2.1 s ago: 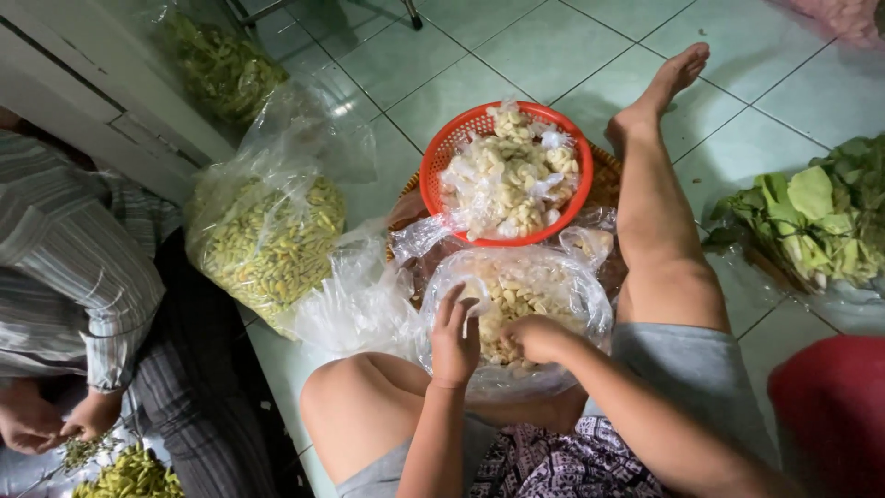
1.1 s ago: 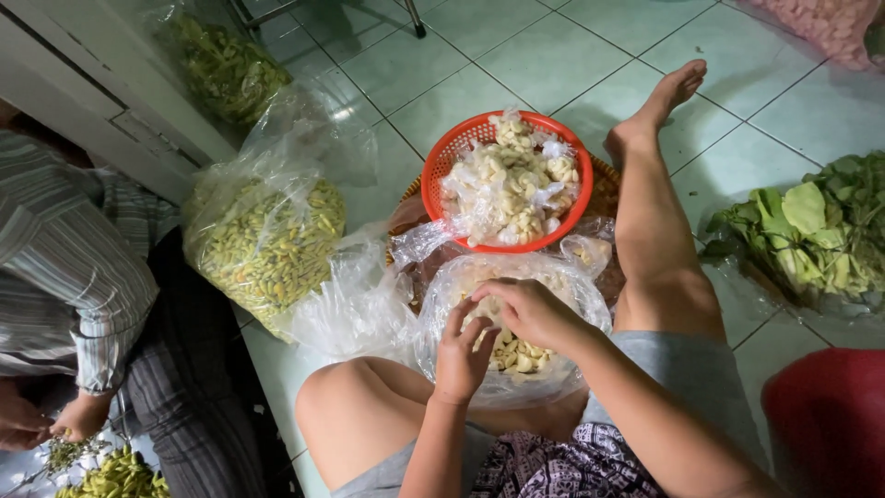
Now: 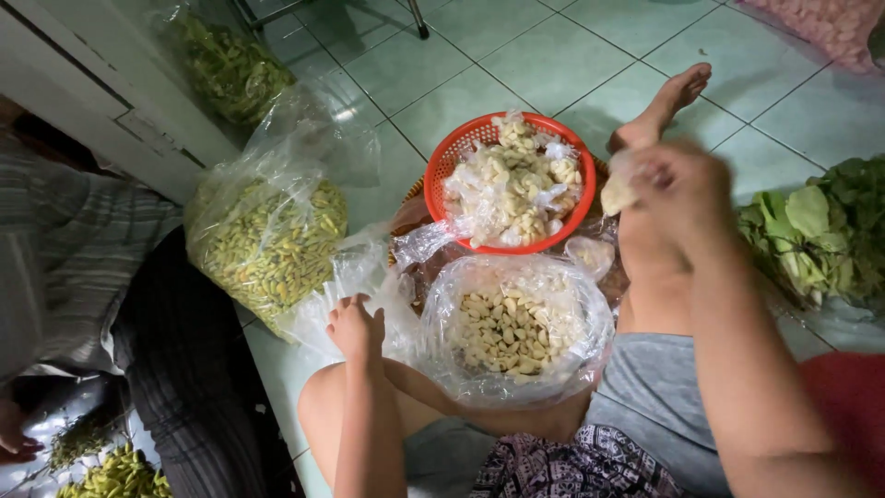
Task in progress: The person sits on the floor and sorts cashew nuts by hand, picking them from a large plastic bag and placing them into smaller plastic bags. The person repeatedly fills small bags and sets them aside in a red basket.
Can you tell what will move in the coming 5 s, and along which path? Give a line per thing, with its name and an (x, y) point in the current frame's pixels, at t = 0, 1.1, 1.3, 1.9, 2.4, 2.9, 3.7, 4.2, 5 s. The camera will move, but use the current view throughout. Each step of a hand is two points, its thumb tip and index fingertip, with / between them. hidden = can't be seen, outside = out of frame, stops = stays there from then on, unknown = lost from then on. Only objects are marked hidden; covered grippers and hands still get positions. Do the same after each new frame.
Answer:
small clear plastic bag of cashews: hidden (479, 292) (500, 322) (502, 331) (494, 361) (478, 283) (472, 303) (477, 317) (467, 342)
left hand: (379, 311)/(368, 298) (476, 348)/(476, 352) (473, 376)/(487, 375) (507, 348)/(499, 363) (464, 337)/(469, 348) (499, 342)/(502, 344) (468, 341)/(466, 347) (486, 346)/(481, 342) (461, 341)/(459, 342)
right hand: (636, 180)/(633, 168) (486, 339)/(485, 329) (502, 300)/(486, 293) (498, 320)/(506, 296) (498, 325)/(495, 325) (506, 318)/(503, 309) (484, 332)/(505, 330) (497, 333)/(497, 326) (484, 352)/(482, 342)

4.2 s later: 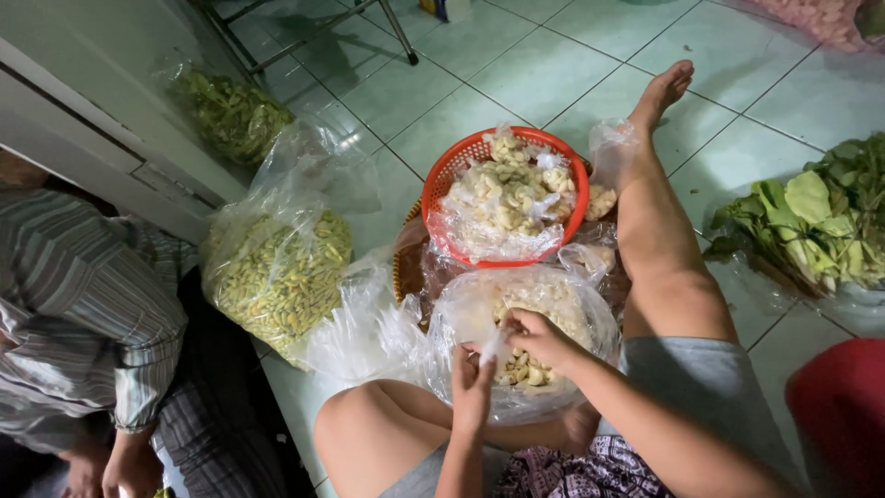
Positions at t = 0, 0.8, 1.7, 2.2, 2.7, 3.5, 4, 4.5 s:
small clear plastic bag of cashews: (484, 329) (477, 355) (492, 342) (439, 334) (433, 330) (464, 334) (447, 331) (453, 324)
left hand: (495, 357)/(490, 353) (471, 354)/(469, 355) (497, 353)/(490, 347) (435, 348)/(437, 348) (429, 354)/(428, 348) (481, 348)/(482, 347) (457, 340)/(460, 335) (464, 344)/(467, 340)
right hand: (506, 343)/(505, 336) (494, 363)/(491, 353) (511, 342)/(499, 341) (556, 267)/(554, 300) (528, 312)/(518, 300) (500, 324)/(493, 315) (501, 329)/(502, 328) (616, 250)/(612, 242)

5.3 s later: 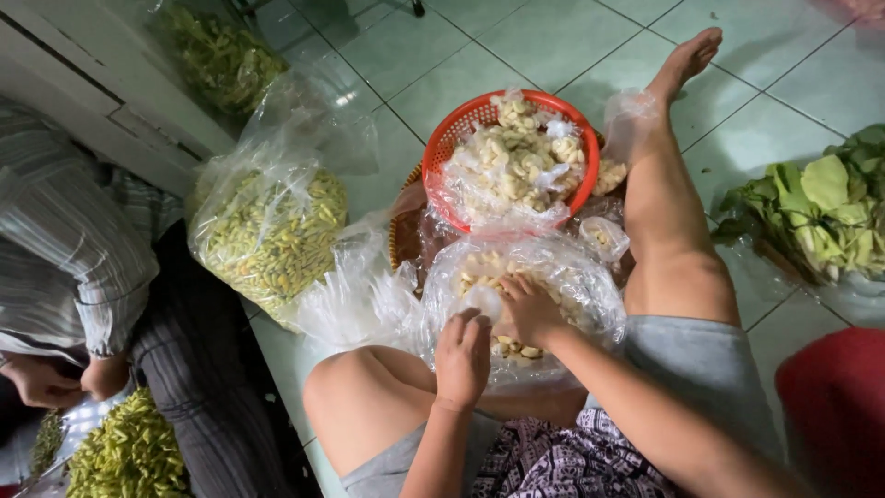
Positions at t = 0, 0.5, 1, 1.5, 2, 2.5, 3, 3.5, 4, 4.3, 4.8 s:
small clear plastic bag of cashews: (478, 307) (491, 315) (497, 323) (502, 324) (511, 317) (501, 320) (498, 316) (498, 314) (503, 321) (495, 322) (495, 314)
left hand: (485, 326)/(486, 324) (495, 337)/(497, 330) (499, 341)/(510, 338) (504, 339)/(514, 327) (498, 349)/(513, 337) (500, 341)/(506, 336) (497, 332)/(509, 324) (496, 340)/(504, 324) (486, 341)/(500, 320) (479, 338)/(494, 310) (490, 331)/(487, 323)
right hand: (498, 329)/(501, 294) (536, 327)/(518, 319) (508, 323)/(496, 302) (510, 324)/(508, 314) (515, 315)/(523, 311) (516, 317)/(497, 306) (494, 300)/(498, 304) (511, 313)/(525, 311) (516, 307)/(510, 295) (504, 321)/(492, 322) (512, 305)/(500, 307)

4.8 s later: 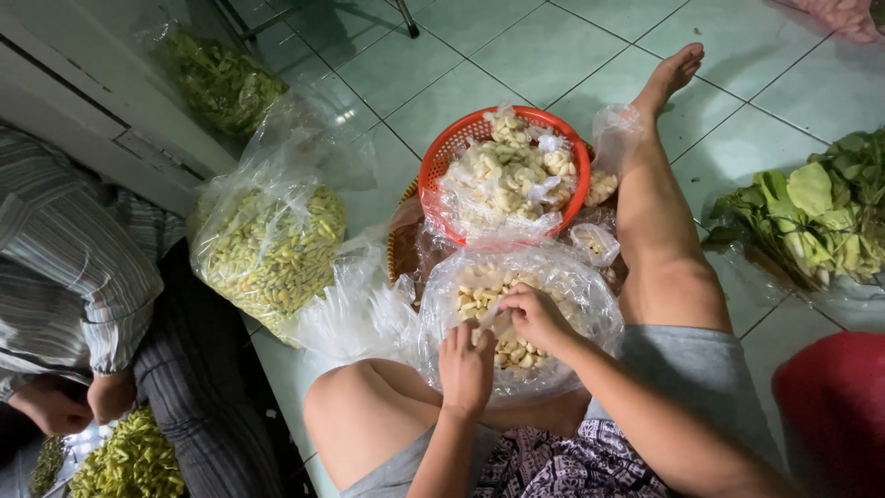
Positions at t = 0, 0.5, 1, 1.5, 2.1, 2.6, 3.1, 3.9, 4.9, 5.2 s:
left hand: (489, 340)/(487, 331) (485, 331)/(475, 327) (477, 333)/(475, 335) (465, 325)/(466, 329) (472, 341)/(479, 320) (475, 335)/(478, 334) (484, 336)/(487, 325) (502, 348)/(510, 338) (482, 333)/(484, 331) (483, 329)/(487, 323)
right hand: (510, 313)/(499, 315) (504, 317)/(500, 308) (497, 327)/(495, 319) (495, 328)/(484, 327) (501, 327)/(490, 322) (525, 312)/(512, 283) (532, 346)/(518, 332) (494, 326)/(488, 325) (517, 335)/(510, 322) (499, 369)/(511, 333)

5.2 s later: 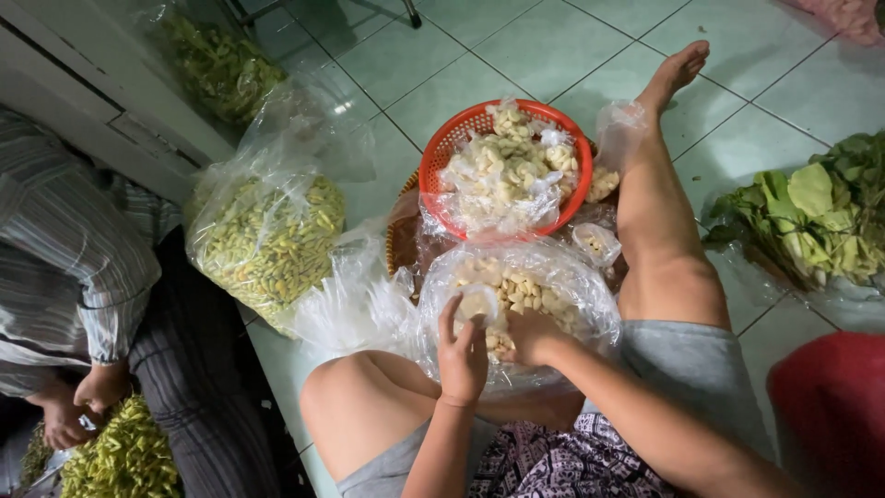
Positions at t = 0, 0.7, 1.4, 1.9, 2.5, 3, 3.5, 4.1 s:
small clear plastic bag of cashews: (478, 307) (481, 309) (475, 307) (482, 310) (484, 317) (485, 308) (495, 305) (528, 310)
left hand: (480, 325)/(484, 319) (495, 333)/(496, 330) (481, 324)/(484, 320) (485, 325)/(488, 323) (495, 329)/(499, 323) (497, 329)/(500, 323) (485, 314)/(492, 308) (383, 313)/(380, 299)
right hand: (495, 365)/(507, 329) (498, 311)/(494, 294) (525, 346)/(525, 339) (509, 366)/(494, 348) (497, 320)/(475, 316) (501, 309)/(498, 303) (479, 347)/(477, 300) (544, 301)/(555, 295)

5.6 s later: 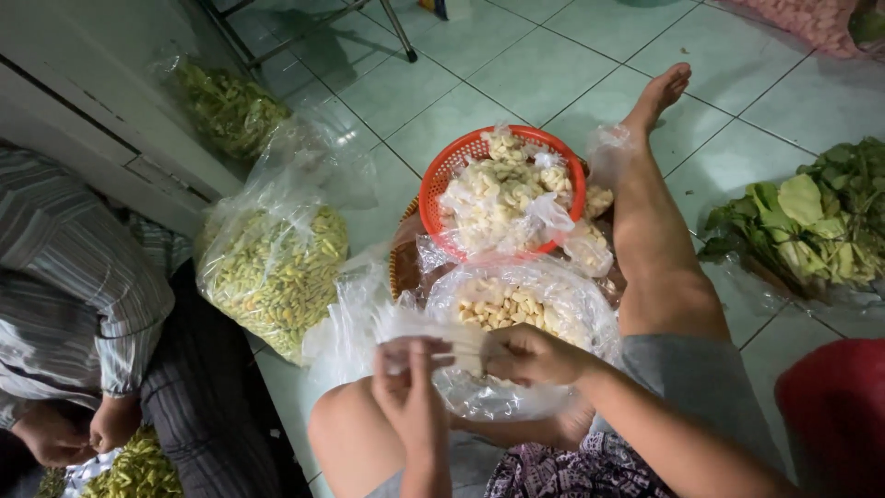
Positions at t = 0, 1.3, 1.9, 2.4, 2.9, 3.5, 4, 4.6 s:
small empty clear plastic bag: (436, 340) (465, 296) (486, 313) (486, 311) (488, 322) (483, 329) (488, 323) (485, 335)
left hand: (417, 341)/(423, 348) (465, 342)/(466, 346) (509, 361)/(502, 362) (491, 356)/(487, 360) (471, 350)/(471, 355) (477, 353)/(478, 351) (491, 366)/(488, 352) (473, 354)/(465, 352)
right hand: (492, 366)/(490, 372) (503, 344)/(510, 338) (518, 342)/(507, 333) (503, 343)/(506, 341) (495, 340)/(498, 330) (502, 347)/(496, 343) (516, 338)/(509, 332) (502, 344)/(499, 332)

